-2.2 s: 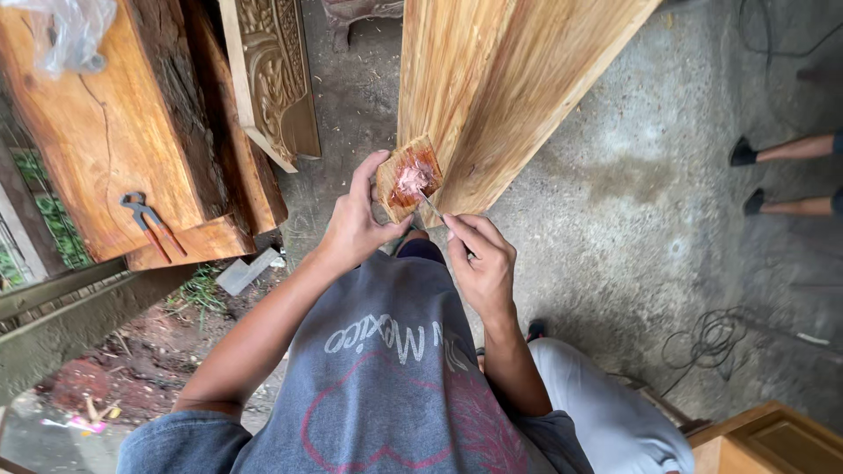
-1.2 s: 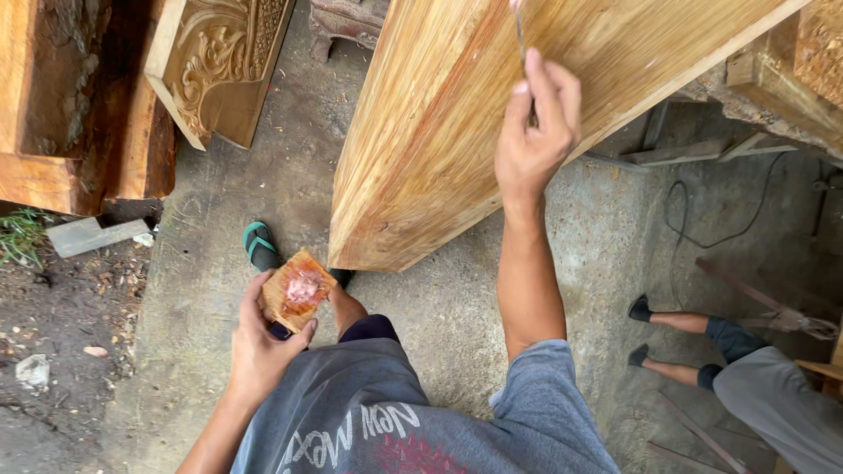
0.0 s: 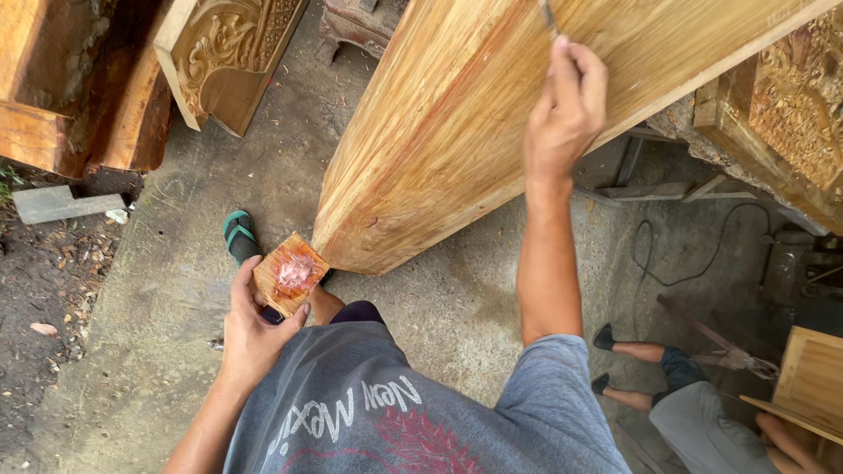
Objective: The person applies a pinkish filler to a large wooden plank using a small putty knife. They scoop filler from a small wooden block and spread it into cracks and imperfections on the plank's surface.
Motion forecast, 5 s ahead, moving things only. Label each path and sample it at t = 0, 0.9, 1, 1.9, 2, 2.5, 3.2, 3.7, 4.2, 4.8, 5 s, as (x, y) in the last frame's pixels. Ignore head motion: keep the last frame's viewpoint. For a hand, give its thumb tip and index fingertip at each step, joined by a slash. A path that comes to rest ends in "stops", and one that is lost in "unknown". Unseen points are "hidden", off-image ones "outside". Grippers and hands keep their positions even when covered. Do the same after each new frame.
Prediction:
small wooden block with pink filler: (290, 274) (306, 266) (306, 265) (303, 265) (305, 265) (304, 268) (304, 264) (304, 266) (306, 266) (310, 265) (302, 260)
small metal putty knife: (555, 36) (553, 21) (553, 19) (514, 58) (511, 68) (518, 63) (512, 55) (484, 100) (486, 98) (489, 95) hidden
left hand: (306, 308)/(255, 257) (320, 301)/(269, 247) (320, 301)/(269, 247) (317, 299)/(265, 246) (318, 299)/(266, 246) (318, 302)/(265, 249) (317, 299)/(266, 247) (318, 299)/(267, 247) (321, 299)/(273, 246) (322, 303)/(276, 250) (318, 298)/(269, 245)
right hand: (552, 57)/(556, 32) (566, 30)/outside (552, 38)/(548, 10) (513, 76)/(512, 50) (509, 86)/(507, 61) (522, 84)/(519, 60) (513, 86)/(513, 57) (489, 116)/(486, 90) (544, 53)/(544, 15) (495, 112)/(488, 87) (585, 49)/(586, 32)

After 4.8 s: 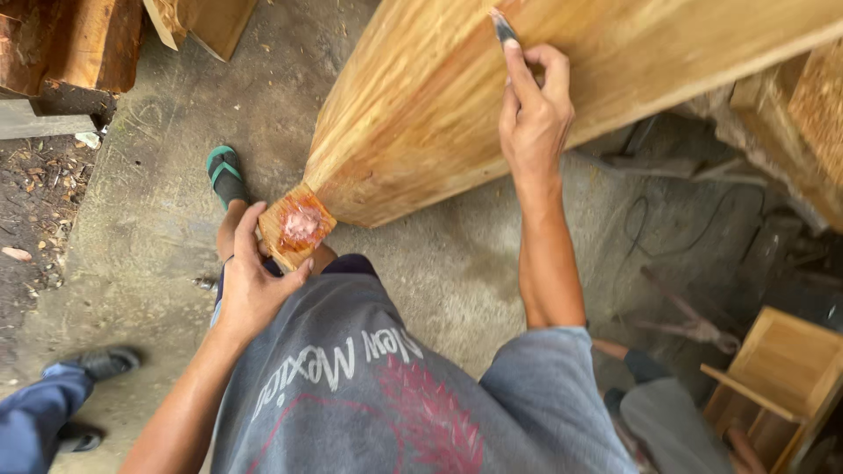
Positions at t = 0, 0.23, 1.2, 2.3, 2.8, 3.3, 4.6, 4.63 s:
small wooden block with pink filler: (296, 226) (288, 222) (279, 231) (274, 228) (275, 226) (264, 226) (276, 245) (275, 246)
small metal putty knife: (514, 49) hidden hidden outside outside hidden (506, 44) (512, 47)
left hand: (308, 268)/(259, 207) (305, 263)/(250, 203) (293, 269)/(237, 210) (292, 264)/(233, 205) (292, 263)/(234, 203) (286, 265)/(227, 206) (295, 282)/(236, 226) (295, 282)/(236, 225)
right hand: (517, 69)/(514, 38) (639, 2)/outside (607, 6)/outside outside (612, 1)/outside outside (491, 63)/(501, 36) (496, 64)/(506, 38)

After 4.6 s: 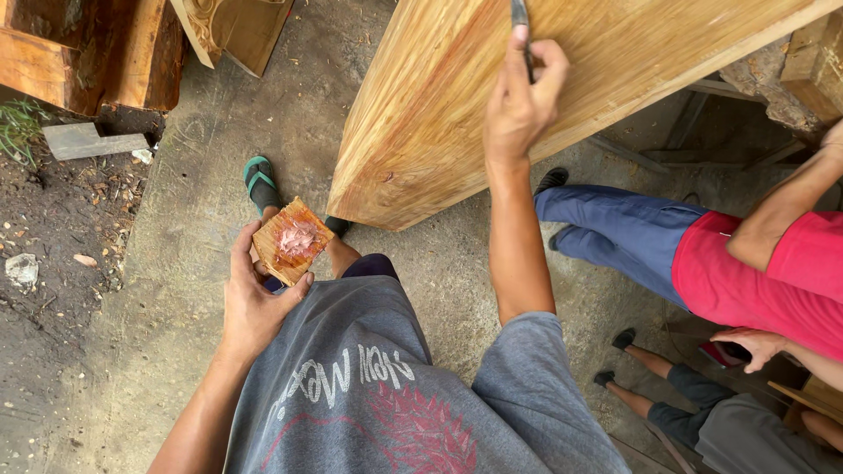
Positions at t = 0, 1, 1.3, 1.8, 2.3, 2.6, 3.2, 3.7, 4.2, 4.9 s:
small metal putty knife: (523, 32) (502, 59) (511, 40) (483, 62) (492, 63) (498, 66) (473, 81) (480, 90) (463, 93) (476, 89)
right hand: (507, 51)/(515, 22) (489, 77)/(492, 56) (507, 72)/(511, 43) (479, 90)/(481, 61) (493, 83)/(489, 61) (503, 95)/(496, 68) (476, 100)/(470, 75) (482, 111)/(478, 83) (467, 114)/(459, 90) (468, 107)/(468, 84)

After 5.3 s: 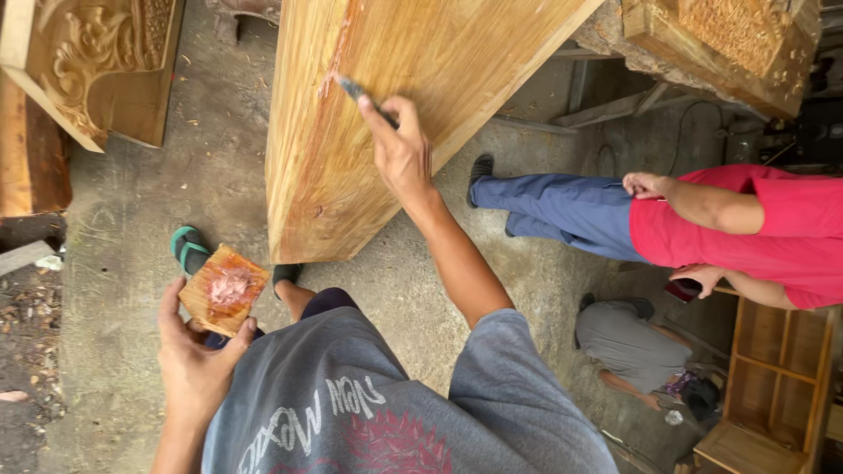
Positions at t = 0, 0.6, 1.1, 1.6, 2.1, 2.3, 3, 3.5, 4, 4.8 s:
small wooden block with pink filler: (224, 290) (231, 296) (217, 302) (215, 297) (224, 301) (223, 309) (214, 309) (210, 307) (217, 304) (220, 306)
small metal putty knife: (366, 101) (385, 54) (357, 112) (390, 61) (400, 66) (414, 40) (377, 97) (379, 87) (378, 80) (368, 114)
left hand: (250, 324)/(179, 281) (257, 327)/(185, 283) (246, 334)/(168, 294) (239, 335)/(170, 292) (250, 334)/(181, 293) (250, 337)/(179, 299) (245, 339)/(165, 302) (244, 338)/(163, 302) (247, 333)/(167, 297) (251, 336)/(172, 300)
right hand: (375, 125)/(363, 101) (396, 92)/(386, 56) (370, 136)/(356, 108) (398, 94)/(390, 64) (418, 79)/(411, 56) (421, 62)/(413, 35) (394, 95)/(381, 79) (388, 107)/(376, 93) (395, 89)/(376, 80) (380, 137)/(367, 116)

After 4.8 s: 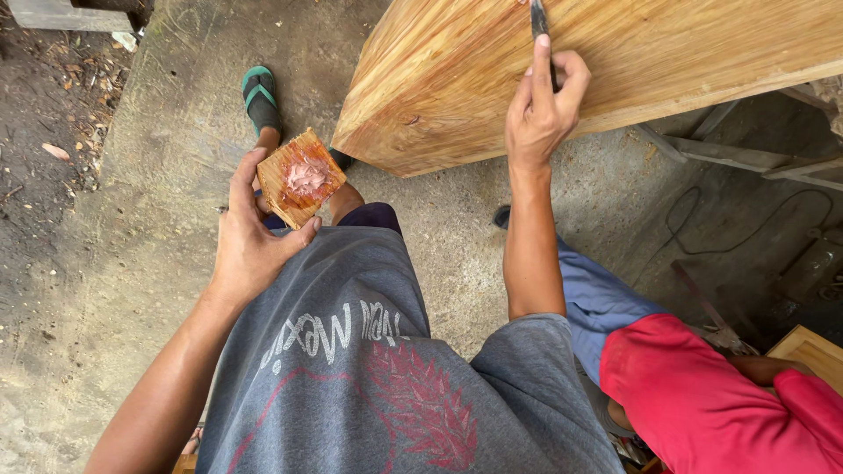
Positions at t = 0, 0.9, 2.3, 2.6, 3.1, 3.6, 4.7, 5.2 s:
small wooden block with pink filler: (300, 178) (294, 174) (311, 165) (315, 162) (306, 167) (300, 168) (333, 176) (253, 53)
small metal putty knife: (543, 37) (521, 49) (512, 51) (492, 59) (521, 45) hidden (536, 24) (447, 198)
left hand: (317, 222)/(257, 148) (312, 223)/(250, 148) (327, 209)/(267, 130) (328, 211)/(269, 132) (323, 214)/(260, 137) (318, 215)/(255, 138) (344, 213)/(295, 126) (265, 111)/outside
right hand: (537, 70)/(544, 40) (521, 85)/(522, 53) (511, 85)/(515, 46) (503, 89)/(501, 56) (542, 62)/(537, 40) (555, 54)/(553, 27) (533, 57)/(538, 36) (448, 191)/(451, 184)

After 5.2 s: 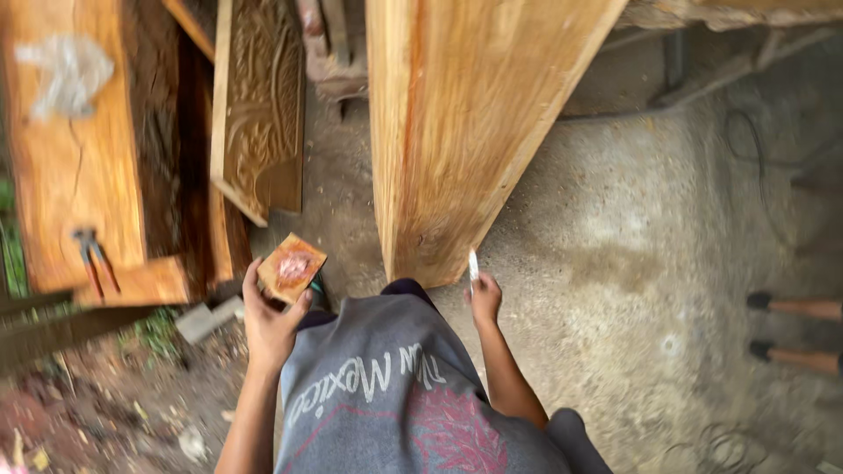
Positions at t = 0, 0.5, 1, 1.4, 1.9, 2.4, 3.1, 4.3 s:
small wooden block with pink filler: (291, 267) (278, 215) (303, 206) (302, 165) (282, 122) (274, 132) (281, 124) (292, 133)
small metal putty knife: (474, 273) (442, 288) (449, 278) (422, 286) (362, 236) (343, 180) (343, 174) (352, 332)
left hand: (310, 292)/(260, 256) (280, 243)/(258, 196) (306, 234)/(285, 187) (296, 192)/(287, 144) (274, 146)/(271, 102) (266, 153)/(268, 109) (273, 144)/(275, 100) (283, 152)/(285, 110)
right hand: (470, 267)/(470, 261) (443, 289)/(444, 280) (452, 275)/(454, 269) (427, 283)/(431, 277) (362, 238)/(368, 235) (343, 180)/(348, 177) (342, 171)/(345, 168) (357, 328)/(363, 335)

